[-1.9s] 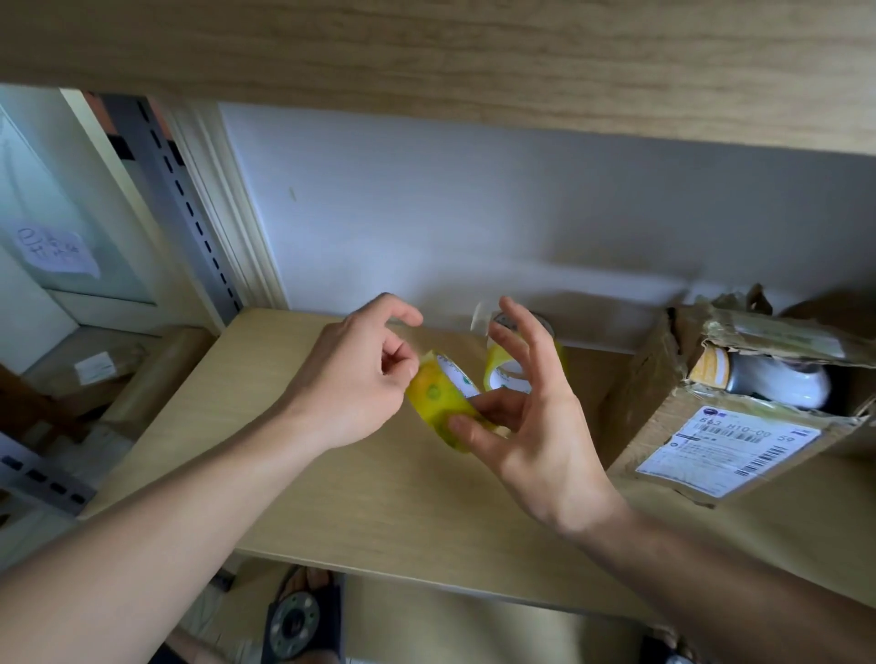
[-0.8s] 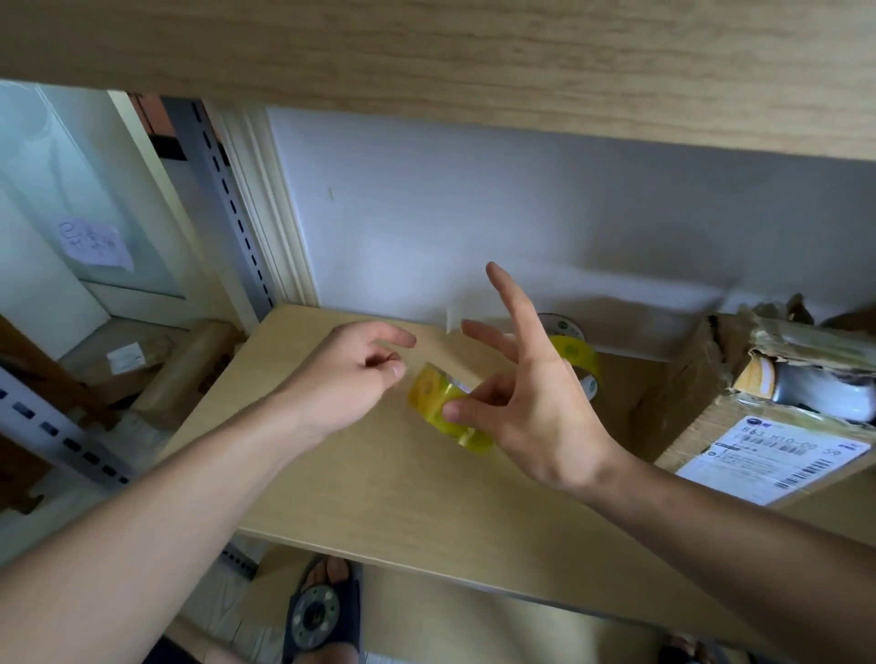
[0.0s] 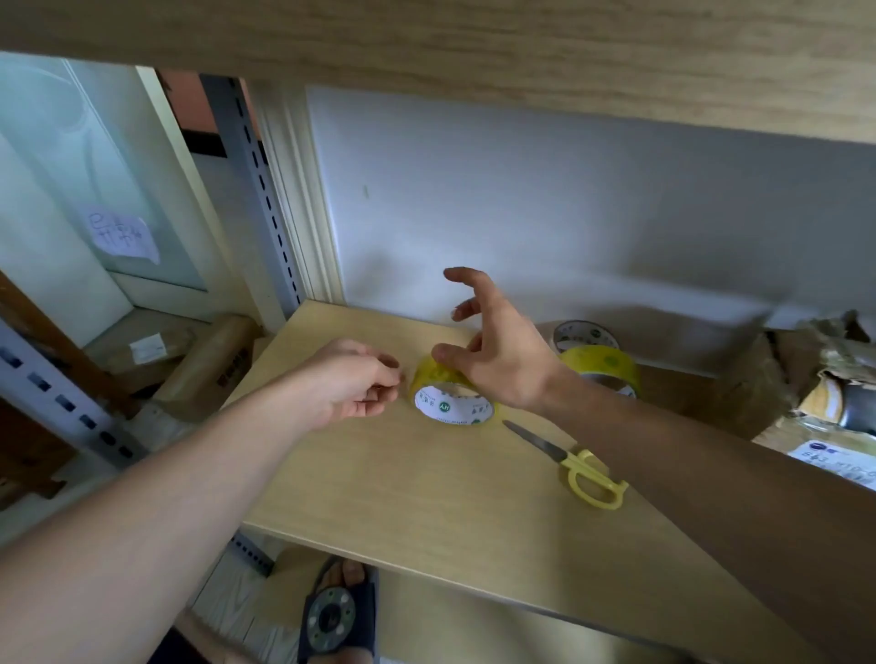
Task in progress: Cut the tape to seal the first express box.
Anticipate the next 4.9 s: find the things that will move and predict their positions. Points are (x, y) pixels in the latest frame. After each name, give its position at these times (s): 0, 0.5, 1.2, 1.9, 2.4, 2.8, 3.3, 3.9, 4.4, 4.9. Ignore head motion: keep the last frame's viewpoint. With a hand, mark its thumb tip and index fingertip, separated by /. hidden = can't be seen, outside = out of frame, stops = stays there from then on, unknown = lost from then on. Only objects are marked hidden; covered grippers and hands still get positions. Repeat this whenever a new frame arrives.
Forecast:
yellowish roll of clear tape: (453, 392) (485, 368) (479, 371) (490, 360) (490, 360) (490, 360) (490, 360) (490, 360) (490, 360) hidden
strip of clear tape: (445, 316) (444, 296) (443, 298) (518, 303) (635, 329) (689, 334) (825, 354) outside outside (683, 304)
cardboard express box with white shipping label: (808, 411) (808, 411) (808, 411) (808, 411) (808, 411) (808, 411) (808, 411) (868, 460) (752, 450) (574, 421)
left hand: (398, 385)/(398, 372) (427, 378)/(423, 367) (433, 387)/(425, 379) (510, 306)/(504, 282) (605, 337)/(609, 316) (671, 318)/(660, 325) (791, 400)/(766, 321) (812, 464)/(821, 316) (696, 452)/(693, 290) (545, 433)/(536, 289)
right hand: (437, 347)/(448, 270) (458, 330)/(449, 251) (426, 336)/(444, 263) (546, 325)/(544, 274) (654, 354)/(671, 312) (706, 338)/(714, 348) (874, 334)/outside outside outside (701, 281)/(716, 300)

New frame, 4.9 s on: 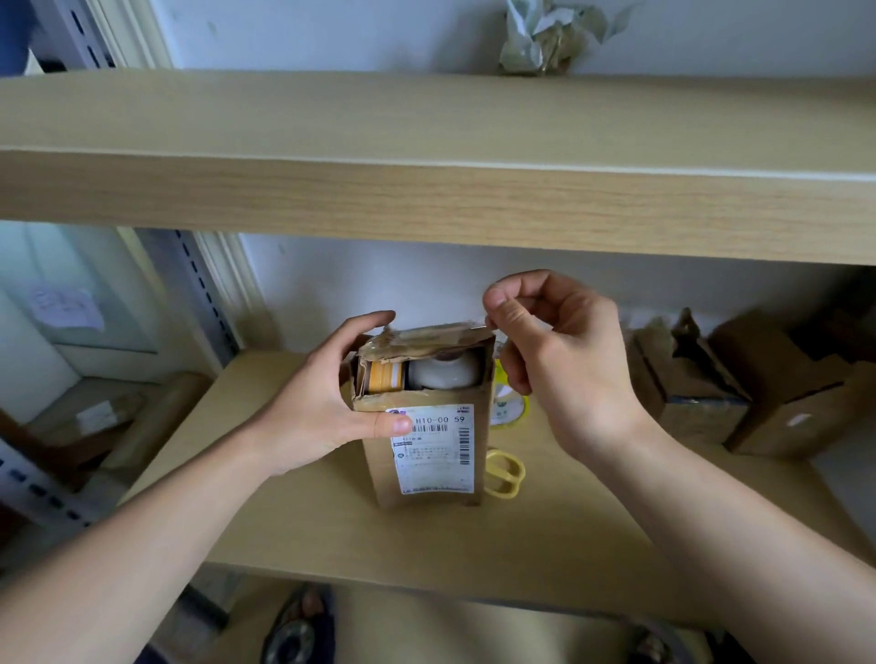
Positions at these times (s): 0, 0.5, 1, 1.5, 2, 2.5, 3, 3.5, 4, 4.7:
strip of clear tape: (480, 318) (477, 349) (469, 375) (513, 392) (584, 385) (587, 337) (533, 274) (515, 291) (498, 319) (464, 358)
cardboard express box with white shipping label: (426, 418) (393, 416) (382, 423) (409, 421) (451, 414) (468, 413) (467, 412) (466, 416) (470, 416) (461, 419)
yellow-handled scissors: (500, 472) (500, 472) (482, 470) (518, 468) (569, 465) stops
left hand: (415, 433)/(401, 318) (374, 439)/(364, 320) (361, 448)/(353, 321) (385, 443)/(380, 319) (438, 434)/(427, 319) (456, 432)/(461, 327) (456, 429)/(459, 341) (438, 373)/(455, 351) (447, 379)/(465, 373) (460, 369)/(458, 370)
right hand: (494, 299)/(497, 312) (498, 364)/(498, 340) (485, 471)/(481, 378) (525, 473)/(531, 386) (586, 477)/(597, 386) (592, 344)/(602, 324) (507, 333)/(543, 263) (499, 360)/(532, 292) (510, 333)/(527, 296) (477, 357)/(478, 365)

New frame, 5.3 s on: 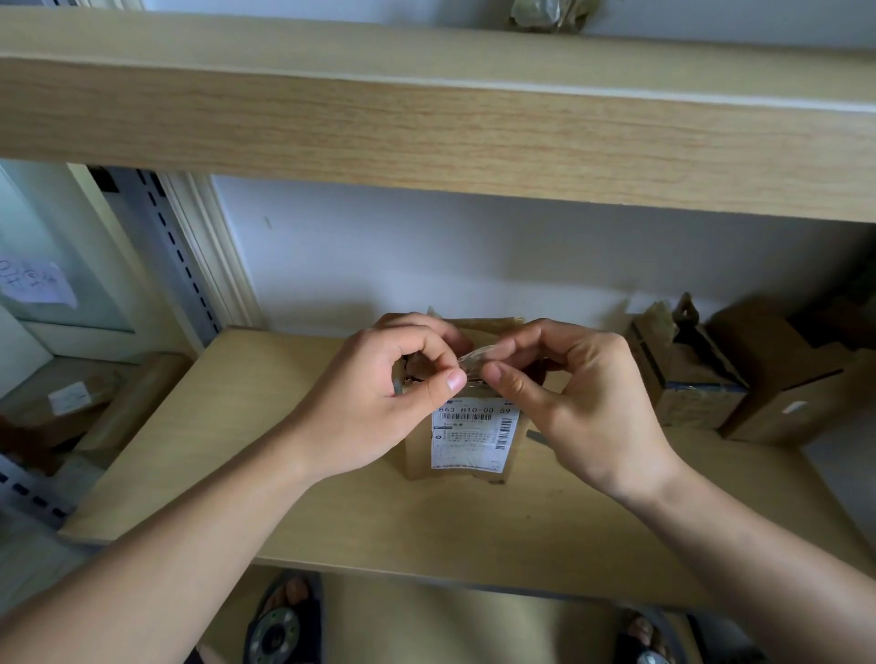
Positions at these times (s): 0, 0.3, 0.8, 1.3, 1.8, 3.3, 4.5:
strip of clear tape: (471, 363) (468, 376) (469, 393) (469, 394) (472, 391) (471, 374) (472, 370)
left hand: (460, 375)/(455, 383) (454, 389)/(452, 393) (454, 393)/(447, 397) (452, 392)/(447, 396) (455, 388)/(442, 392) (454, 371)/(447, 372) (458, 355)/(449, 361)
right hand: (485, 371)/(488, 364) (480, 398)/(489, 375) (481, 396)/(492, 389) (477, 408)/(495, 390) (483, 399)/(494, 383) (481, 377)/(498, 370) (478, 366)/(496, 365)

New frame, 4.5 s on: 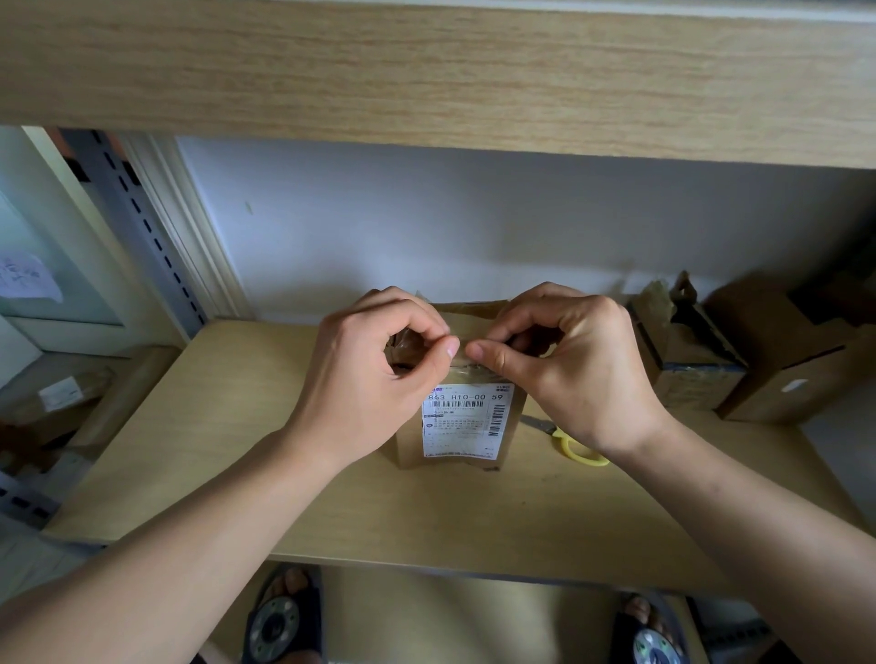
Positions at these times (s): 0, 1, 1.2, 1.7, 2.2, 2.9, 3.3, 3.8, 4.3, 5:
left hand: (447, 339)/(438, 346) (447, 332)/(433, 317) (448, 327)/(424, 322) (426, 321)/(428, 320) (421, 301)/(426, 293) (423, 304)/(430, 297) (422, 306)/(429, 301) (425, 305)/(432, 294) (424, 307)/(434, 284) (420, 307)/(427, 277)
right hand: (468, 350)/(487, 349) (474, 341)/(497, 312) (478, 332)/(496, 297) (470, 320)/(471, 295) (440, 335)/(469, 299) (455, 368)/(466, 295) (468, 393)/(470, 298) (450, 380)/(469, 290) (431, 354)/(461, 300) (456, 377)/(464, 313)

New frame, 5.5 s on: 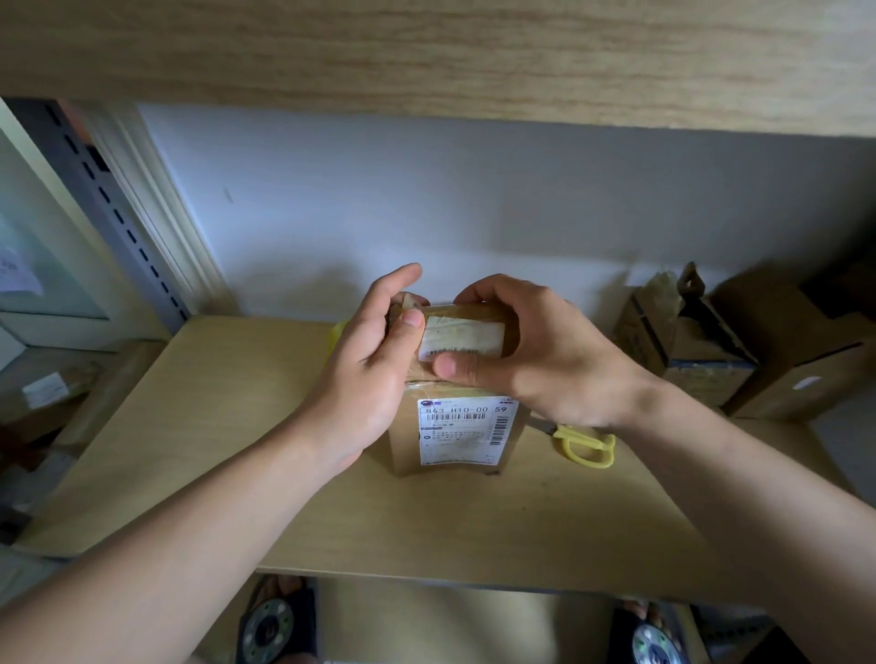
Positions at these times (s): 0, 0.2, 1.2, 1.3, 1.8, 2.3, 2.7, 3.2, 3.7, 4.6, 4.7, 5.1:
left hand: (416, 313)/(428, 269) (417, 315)/(431, 268) (422, 318)/(435, 277) (421, 318)/(433, 276) (421, 316)/(434, 276) (416, 313)/(434, 278) (411, 311)/(433, 279) (412, 310)/(431, 286) stops
right hand: (435, 368)/(454, 316) (454, 355)/(452, 313) (489, 357)/(451, 304) (471, 355)/(447, 307) (466, 333)/(449, 299) (471, 383)/(449, 301) (434, 386)/(452, 297) (425, 380)/(449, 304) (471, 369)/(453, 293) (451, 395)/(450, 290) (457, 379)/(451, 291) (472, 379)/(463, 300)

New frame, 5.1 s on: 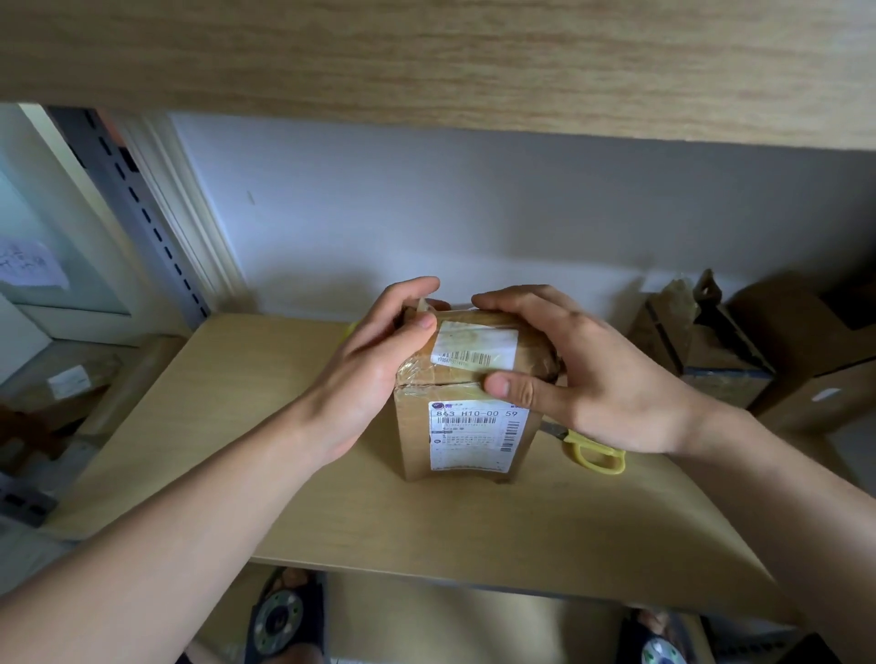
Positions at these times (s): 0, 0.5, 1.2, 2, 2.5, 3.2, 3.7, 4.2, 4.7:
yellowish roll of clear tape: (350, 333) (350, 333) (350, 333) (379, 348) (376, 342) (401, 228) (505, 217) (610, 246) (616, 238)
left hand: (430, 322)/(447, 289) (345, 296)/(354, 271) (369, 393)/(374, 356) (342, 367)/(371, 348) (340, 350)/(354, 342) (345, 257)/(355, 238) (406, 230)/(423, 208) (487, 301)/(488, 224) (479, 296)/(492, 275)
right hand: (484, 379)/(476, 300) (504, 351)/(482, 293) (578, 261)/(492, 287) (544, 283)/(496, 305) (542, 281)/(499, 301) (552, 258)/(504, 279) (525, 270)/(553, 194) (614, 245)/(593, 210) (623, 240)/(603, 207)

